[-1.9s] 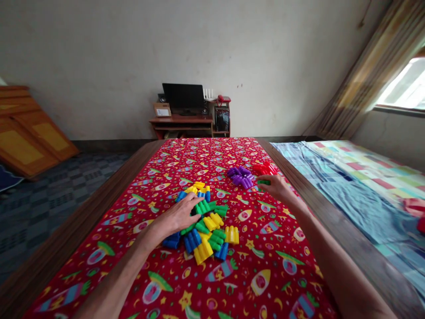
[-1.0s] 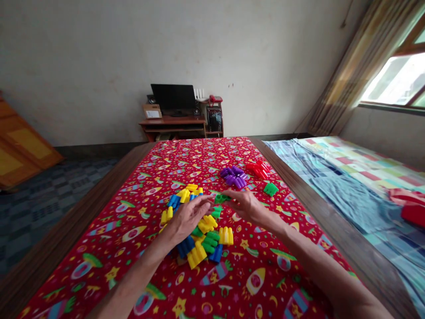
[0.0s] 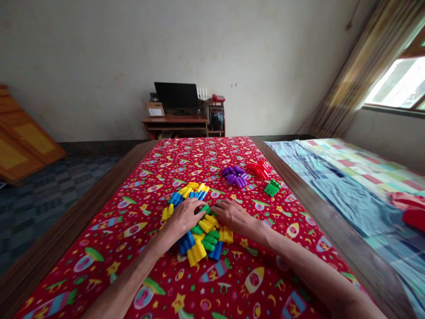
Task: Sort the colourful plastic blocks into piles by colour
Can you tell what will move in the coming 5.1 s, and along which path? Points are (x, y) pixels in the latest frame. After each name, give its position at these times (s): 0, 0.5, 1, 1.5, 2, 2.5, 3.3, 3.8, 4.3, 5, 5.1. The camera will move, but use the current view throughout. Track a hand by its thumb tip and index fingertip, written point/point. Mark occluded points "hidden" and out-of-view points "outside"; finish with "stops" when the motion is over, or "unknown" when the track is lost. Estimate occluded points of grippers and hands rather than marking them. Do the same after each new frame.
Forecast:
green plastic block: (215, 211) (267, 183) (267, 185) (267, 185) (267, 185) (267, 185) hidden hidden hidden hidden hidden
green plastic block: (205, 210) (206, 209) (214, 207) (279, 186) (280, 189) (280, 189) hidden hidden hidden hidden hidden
green plastic block: (197, 230) (197, 230) (197, 230) (197, 227) (200, 223) (216, 215) hidden hidden hidden hidden hidden
green plastic block: hidden hidden hidden hidden hidden hidden (185, 211) (239, 184) (268, 188) hidden hidden
green plastic block: (211, 240) (211, 240) (211, 240) (211, 240) (211, 240) (211, 240) (211, 240) (212, 244) (214, 227) (252, 191) (262, 194)
left hand: (204, 210)/(208, 207) (204, 210)/(207, 206) (213, 206)/(211, 206) (193, 228)/(203, 216) (196, 228)/(202, 217) (210, 215)/(212, 214) (187, 217)/(190, 213) (214, 236)/(213, 220) (209, 232)/(212, 227) (213, 212)/(216, 211) (211, 212)/(216, 212)
right hand: (217, 218)/(213, 215) (266, 182)/(264, 183) (225, 204)/(220, 202) (282, 184)/(276, 183) (278, 179)/(276, 182) (218, 219)/(214, 216) (254, 183)/(251, 187) (242, 187)/(241, 189) (277, 179)/(278, 181) (251, 188)/(253, 192) (260, 187)/(262, 191)

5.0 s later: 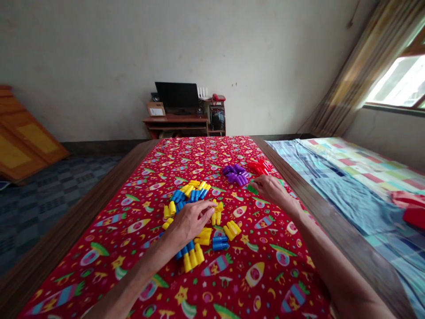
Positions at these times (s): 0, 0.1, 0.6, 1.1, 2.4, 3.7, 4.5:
green plastic block: (253, 189) (262, 191) (267, 193) (267, 193) (267, 193) hidden hidden
green plastic block: (188, 226) (188, 226) (188, 226) (188, 226) (188, 226) (257, 186) (261, 188)
bunch of purple blocks: (236, 174) (236, 174) (233, 172) (226, 166) stops
left hand: (214, 209)/(218, 207) (213, 209)/(217, 208) (210, 208)/(215, 209) (207, 209)/(213, 209) (180, 191)/(183, 184) (182, 192)/(187, 192) (181, 193)/(187, 192)
right hand: (251, 185)/(253, 190) (261, 185)/(262, 188) (231, 185)/(237, 169) (223, 174)/(230, 164) (211, 228)/(203, 208) (258, 182)/(254, 181) (264, 177)/(266, 171)

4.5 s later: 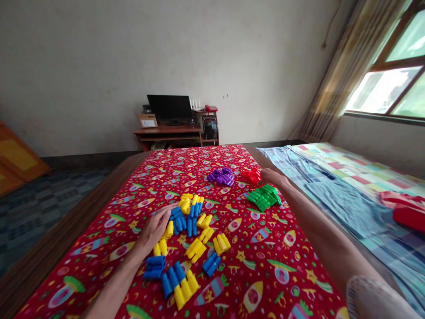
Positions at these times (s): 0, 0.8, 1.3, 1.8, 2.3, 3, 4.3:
yellow plastic block: (198, 199) (198, 199) (198, 199) (196, 202) (216, 202) (226, 192) (229, 192)
yellow plastic block: hidden hidden hidden hidden (184, 211) (187, 211) (205, 206)
blue plastic block: (195, 210) (195, 210) (195, 210) (195, 210) (207, 205) hidden hidden
left hand: (172, 210)/(179, 208) (172, 210)/(179, 208) (172, 210)/(178, 208) (176, 213)/(178, 201) (186, 212)/(187, 203) (186, 208)/(185, 206) (194, 208)/(195, 208)
right hand: (259, 186)/(260, 180) (253, 178)/(256, 167) (247, 176)/(248, 166) (197, 209)/(188, 205) (215, 201)/(215, 202) (225, 194)/(222, 192) (206, 209)/(205, 207)

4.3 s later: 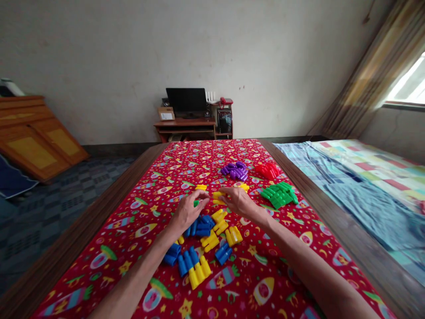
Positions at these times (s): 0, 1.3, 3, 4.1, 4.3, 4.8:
green plastic block: (197, 203) (192, 204) (266, 189) (266, 189) hidden hidden
yellow plastic block: (218, 198) (233, 192) (233, 192) hidden hidden hidden
yellow plastic block: (201, 188) (243, 194) (246, 193) hidden hidden hidden
yellow plastic block: (219, 215) (219, 215) (219, 215) (218, 204) (235, 194) (238, 205)
yellow plastic block: hidden (178, 224) (178, 224) (178, 224) (178, 224) (182, 216)
left hand: (208, 198)/(208, 198) (192, 212)/(198, 201) (195, 217)/(203, 203) (198, 210)/(202, 201) (191, 208)/(194, 197) (178, 213)/(178, 214)
right hand: (219, 200)/(218, 199) (245, 187)/(246, 186) (275, 181)/(278, 186) (223, 204)/(228, 207) (239, 190)/(243, 195) (233, 190)/(236, 195)

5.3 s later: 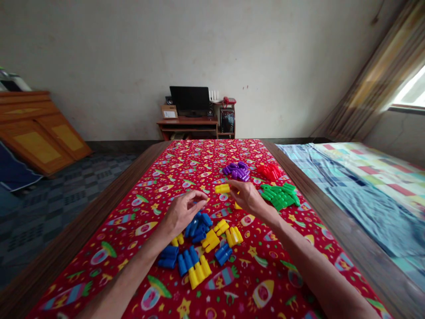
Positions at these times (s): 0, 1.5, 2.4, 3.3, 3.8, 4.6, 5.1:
yellow plastic block: (222, 189) (235, 192) (235, 192) hidden hidden hidden hidden
yellow plastic block: (234, 237) (252, 198) (252, 200) hidden hidden hidden hidden
yellow plastic block: (211, 241) hidden (209, 244) (239, 186) (240, 186) hidden hidden
yellow plastic block: (199, 273) (199, 273) (199, 273) (199, 273) (196, 257) (192, 236) (211, 199)
left hand: (207, 203)/(208, 202) (221, 232)/(225, 226) (213, 241)/(219, 226) (207, 233)/(212, 225) (201, 260)/(219, 248) (183, 217)/(185, 216) (195, 225)/(195, 226)
right hand: (232, 191)/(225, 188) (253, 195)/(249, 194) (242, 187)/(239, 185) (240, 188)/(245, 194) (245, 184)/(246, 188) (198, 242)/(194, 234) (217, 203)/(220, 204)

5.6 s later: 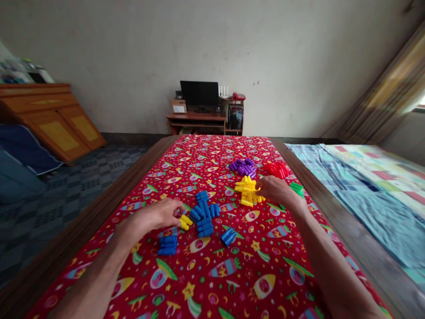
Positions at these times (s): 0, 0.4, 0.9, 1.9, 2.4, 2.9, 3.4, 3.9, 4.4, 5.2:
yellow plastic block: (186, 222) (191, 220) (195, 193) (248, 185) hidden hidden hidden hidden hidden hidden
blue plastic block: (228, 237) (228, 237) (228, 237) (228, 237) (252, 227) (278, 223) stops
blue plastic block: (167, 245) (167, 245) (167, 245) (193, 222) (204, 212) (199, 215) stops
blue plastic block: hidden hidden hidden hidden (226, 221) (227, 223) (262, 231) (274, 223) (291, 233) (291, 233)
blue plastic block: hidden hidden hidden hidden (223, 207) (223, 207) (223, 207) (223, 207) (240, 210) (280, 233)
left hand: (178, 222)/(183, 217) (183, 225)/(192, 216) (198, 198)/(199, 189) (212, 231)/(201, 197) (211, 198)/(217, 197) (208, 197)/(216, 197) (208, 199)/(215, 199) (207, 197)/(215, 197) (205, 197)/(214, 194) (207, 200)/(216, 200)
right hand: (258, 192)/(256, 189) (259, 192)/(258, 189) (229, 197)/(226, 193) (227, 202)/(230, 208) (249, 230)/(249, 228) (229, 232)/(229, 222) (264, 232)/(250, 225) (259, 218)/(252, 215) (245, 215)/(240, 217) (216, 229)/(217, 218)

